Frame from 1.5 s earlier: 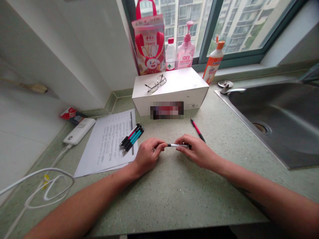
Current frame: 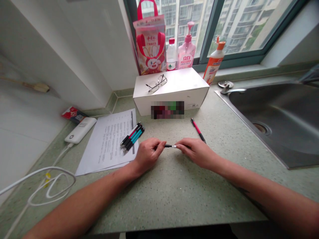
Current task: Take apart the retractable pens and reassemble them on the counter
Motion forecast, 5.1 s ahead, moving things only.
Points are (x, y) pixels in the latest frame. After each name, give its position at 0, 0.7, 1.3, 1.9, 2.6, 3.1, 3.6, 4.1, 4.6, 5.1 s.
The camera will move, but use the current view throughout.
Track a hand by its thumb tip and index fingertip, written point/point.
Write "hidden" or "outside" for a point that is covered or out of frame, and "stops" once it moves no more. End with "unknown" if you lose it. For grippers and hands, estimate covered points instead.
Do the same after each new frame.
white retractable pen (barrel with black clicker): (175, 146) (180, 142) (179, 142) (176, 144) (176, 141) (176, 141) (178, 139) stops
black pen grip section: (168, 146) (162, 144) (161, 142) (162, 146) (158, 141) (158, 141) (159, 142) (160, 143) (162, 144) (163, 145)
thin pen ink refill: hidden (170, 143) (169, 142) (170, 145) (168, 139) (168, 139) (173, 148) (191, 140) (190, 141) (175, 152)
left hand: (164, 142)/(161, 150) (165, 145)/(167, 142) (164, 143)/(164, 142) (166, 146)/(167, 145) (162, 142)/(162, 142) (160, 141)/(160, 142) (169, 148)/(170, 147) (164, 144)/(165, 141) (165, 144)/(165, 144) (170, 149)/(169, 149)
right hand: (176, 146)/(174, 148) (182, 143)/(177, 142) (180, 143)/(175, 143) (181, 145)/(176, 144) (180, 140)/(176, 141) (179, 141)/(175, 140) (175, 149)/(173, 146) (184, 137)/(183, 140) (183, 139)/(183, 142) (181, 151)/(180, 152)

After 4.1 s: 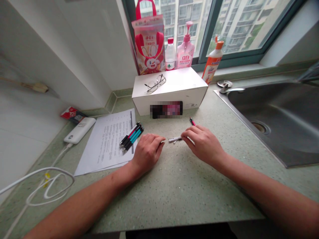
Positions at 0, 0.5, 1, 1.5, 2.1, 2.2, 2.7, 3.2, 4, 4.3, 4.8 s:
black pen grip section: (159, 143) (161, 144) (162, 145) (163, 147) (168, 149) (170, 145) (171, 143) (173, 144) (172, 147) (175, 153) (176, 157)
thin pen ink refill: (189, 139) (188, 141) (173, 152) (176, 149) (173, 150) stops
left hand: (163, 144)/(164, 141) (164, 144)/(164, 144) (169, 148)/(168, 149) (168, 147)/(169, 143) (172, 153)/(172, 145) (168, 149)/(169, 144) (166, 145)/(166, 144) (166, 146)/(167, 145) (168, 148)/(169, 147) (162, 145)/(164, 144) (162, 148)/(166, 147)
right hand: (183, 137)/(182, 139) (182, 139)/(182, 142) (180, 150)/(179, 152) (178, 150)/(179, 149) (175, 150)/(175, 148) (177, 146)/(178, 145) (177, 144)/(177, 147) (174, 148)/(175, 144) (174, 148)/(173, 149) (176, 155)/(175, 153) (175, 159)/(174, 155)

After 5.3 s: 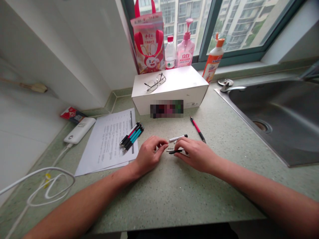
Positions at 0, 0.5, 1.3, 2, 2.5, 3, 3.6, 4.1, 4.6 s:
black pen grip section: (176, 151) (176, 148) (173, 147) (173, 146) (172, 146) (179, 157) stops
left hand: (166, 146)/(167, 147) (169, 150)/(170, 150) (169, 150)/(170, 148) (168, 148)/(169, 146) (168, 148)/(168, 146) (173, 156)/(173, 153) (167, 147)/(167, 148) (172, 149)/(174, 142) (172, 147)/(173, 144)
right hand: (176, 154)/(177, 152) (176, 149)/(178, 147) (176, 147)/(175, 149) (177, 145)/(176, 148) (176, 146)/(176, 150) (180, 149)/(180, 149) (185, 146)/(186, 149) (179, 142)/(179, 141) (184, 139)/(180, 139)

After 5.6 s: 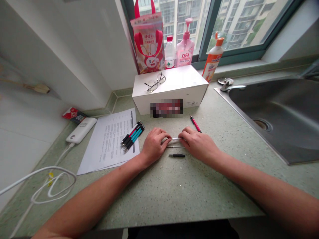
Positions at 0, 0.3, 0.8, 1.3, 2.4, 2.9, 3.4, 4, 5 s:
white retractable pen (barrel with black clicker): (176, 139) (176, 139) (184, 130) (186, 126) (183, 129) (181, 132) (177, 134) (177, 138) (178, 142)
black pen grip section: (178, 155) (178, 155) (178, 155) (178, 155) (177, 152) (161, 131) (166, 135) (169, 138) (170, 141)
thin pen ink refill: (177, 147) (177, 147) (180, 148) (169, 128) (174, 128) (172, 130) (173, 134) hidden hidden
left hand: (170, 139)/(171, 139) (172, 138)/(170, 139) (172, 146)/(171, 146) (158, 134)/(161, 132) (174, 152)/(174, 150) (158, 134)/(158, 132) (163, 138)/(164, 135) (165, 140)/(167, 140) (167, 142)/(169, 143)
right hand: (181, 138)/(181, 140) (179, 139)/(179, 140) (186, 133)/(183, 129) (189, 129)/(184, 126) (187, 134)/(178, 129) (187, 135)/(177, 130) (187, 136)/(174, 133) (181, 140)/(174, 139) (177, 145)/(175, 141)

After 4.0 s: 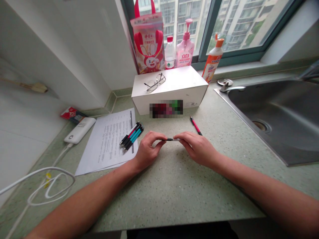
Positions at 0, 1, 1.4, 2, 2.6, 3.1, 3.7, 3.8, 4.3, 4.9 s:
left hand: (165, 141)/(167, 141) (166, 143)/(169, 144) (166, 144)/(169, 144) (167, 143)/(167, 141) (166, 142)/(166, 140) (166, 142)/(166, 141) (167, 143)/(166, 143) (166, 143)/(166, 141) (165, 142)/(165, 141) (167, 149)/(169, 149)
right hand: (180, 141)/(174, 140) (177, 146)/(175, 142) (176, 146)/(175, 142) (177, 143)/(177, 144) (177, 142)/(177, 143) (177, 143)/(176, 144) (177, 143)/(176, 144) (177, 143)/(176, 144) (178, 141)/(177, 141) (182, 132)/(180, 120)

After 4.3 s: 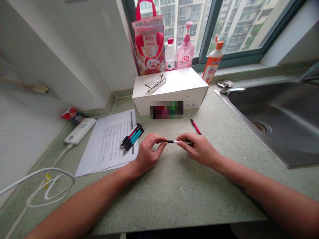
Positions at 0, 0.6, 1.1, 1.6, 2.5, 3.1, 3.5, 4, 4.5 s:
white retractable pen (barrel with black clicker): (177, 142) (179, 137) (179, 136) (182, 133) (197, 125) (198, 125) stops
white retractable pen with black grip: (131, 133) (131, 133) (131, 133) (131, 133) (131, 133) (145, 136) (156, 138) (171, 141) (174, 139)
left hand: (165, 143)/(166, 142) (167, 150)/(170, 150) (167, 149)/(169, 151) (170, 150)/(171, 149) (167, 147)/(171, 144) (135, 128)/(135, 128) (131, 129)/(133, 131) (166, 145)/(170, 143) (163, 140)/(164, 141)
right hand: (178, 142)/(177, 142) (183, 133)/(180, 121) (184, 132)/(183, 118) (182, 135)/(176, 130) (195, 128)/(198, 124) (194, 128)/(197, 122) (194, 129)/(196, 124) (176, 149)/(172, 139) (181, 141)/(179, 141)

